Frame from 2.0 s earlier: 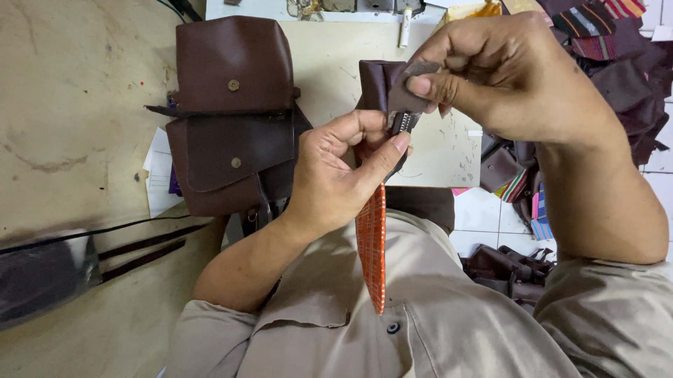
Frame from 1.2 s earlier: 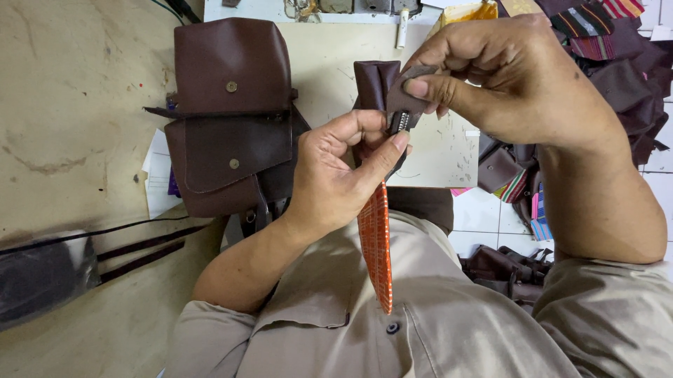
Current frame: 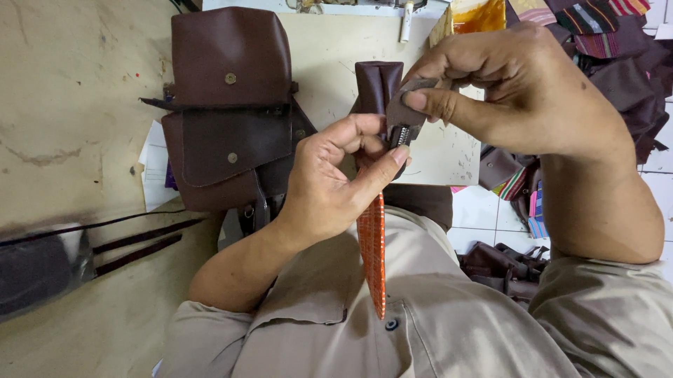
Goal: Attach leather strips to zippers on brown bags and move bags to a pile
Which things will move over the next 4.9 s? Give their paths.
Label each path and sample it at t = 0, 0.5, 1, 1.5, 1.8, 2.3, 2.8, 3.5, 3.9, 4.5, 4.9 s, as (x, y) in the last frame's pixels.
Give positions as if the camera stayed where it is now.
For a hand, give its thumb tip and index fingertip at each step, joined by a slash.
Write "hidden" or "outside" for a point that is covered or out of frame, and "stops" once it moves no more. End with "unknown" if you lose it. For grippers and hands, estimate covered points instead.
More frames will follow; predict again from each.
small brown leather strip: (407, 105) (409, 106) (410, 105) (414, 116) (413, 126) (403, 123) stops
left hand: (404, 153)/(397, 139) (407, 154)/(397, 153) (408, 152)/(402, 151) (408, 150)/(395, 156) (407, 150)/(396, 145) (408, 147)/(391, 160) (409, 149)/(390, 162) (409, 151)/(392, 164) (408, 149)/(389, 164) (397, 143)/(400, 157) (397, 148)/(394, 159)
right hand: (412, 100)/(409, 100) (412, 100)/(414, 100) (414, 98)/(418, 99) (443, 74)/(415, 102) (416, 121)/(406, 109) (403, 127)/(401, 112) (403, 126)/(401, 114) (401, 127)/(401, 118) (400, 124)/(403, 109) (411, 111)/(402, 107) (410, 130)/(411, 136)

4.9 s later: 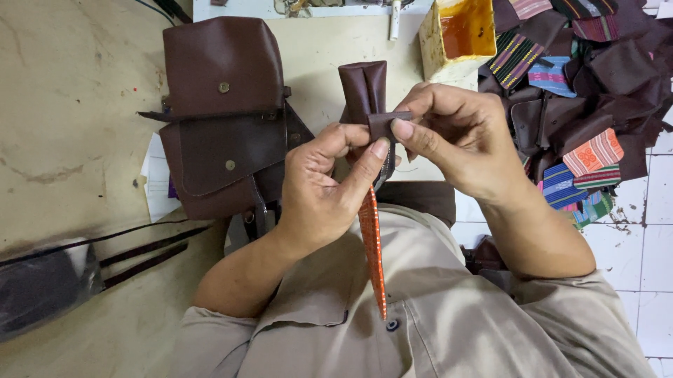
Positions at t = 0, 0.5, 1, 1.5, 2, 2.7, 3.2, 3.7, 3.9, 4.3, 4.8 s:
brown zippered bag with orange patterned flap: (371, 188) (371, 188) (371, 189) (371, 187) (375, 186) (376, 190) (382, 188) (384, 185) (386, 184) (378, 184) (376, 188)
small brown leather strip: (387, 124) (384, 123) (392, 128) (390, 129) (403, 132) (401, 130) (403, 129) (404, 127) (410, 128) (397, 127) (385, 107)
left hand: (384, 147)/(381, 157) (381, 147)/(377, 160) (383, 149)/(373, 151) (379, 144)/(378, 152) (375, 143)/(381, 147) (390, 147)/(383, 154) (395, 140)/(384, 149) (393, 127)/(393, 138) (393, 125)/(393, 135) (393, 144)/(384, 149) (392, 157)/(378, 124)
right hand: (396, 128)/(398, 134) (406, 127)/(403, 138) (398, 142)/(409, 143) (419, 139)/(409, 147) (411, 145)/(417, 149) (408, 144)/(416, 149) (412, 138)/(416, 146) (421, 120)/(422, 142) (434, 116)/(418, 139) (403, 144)/(407, 151) (430, 115)/(401, 130)

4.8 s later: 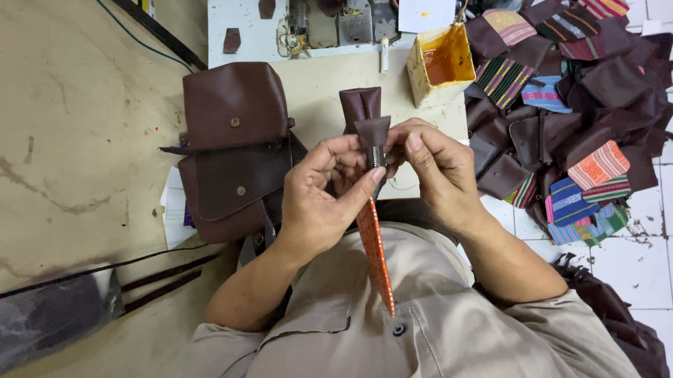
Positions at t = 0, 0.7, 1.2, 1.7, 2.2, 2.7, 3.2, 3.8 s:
brown zippered bag with orange patterned flap: (369, 202) (366, 203) (362, 192) (373, 186) (413, 198) hidden hidden hidden
small brown leather strip: (372, 131) (370, 137) (355, 115) (344, 97) (359, 113) hidden hidden hidden
left hand: (381, 174)/(368, 146) (385, 161)/(378, 153) (364, 143)/(356, 130) (359, 127)/(348, 111) (369, 138)/(354, 121) (378, 171)/(369, 182) (389, 200)/(384, 203) (310, 199)/(310, 217)
right hand: (410, 136)/(388, 150) (366, 127)/(370, 131) (411, 103)/(379, 110) (402, 300)/(399, 189) (443, 238)/(436, 213) unknown

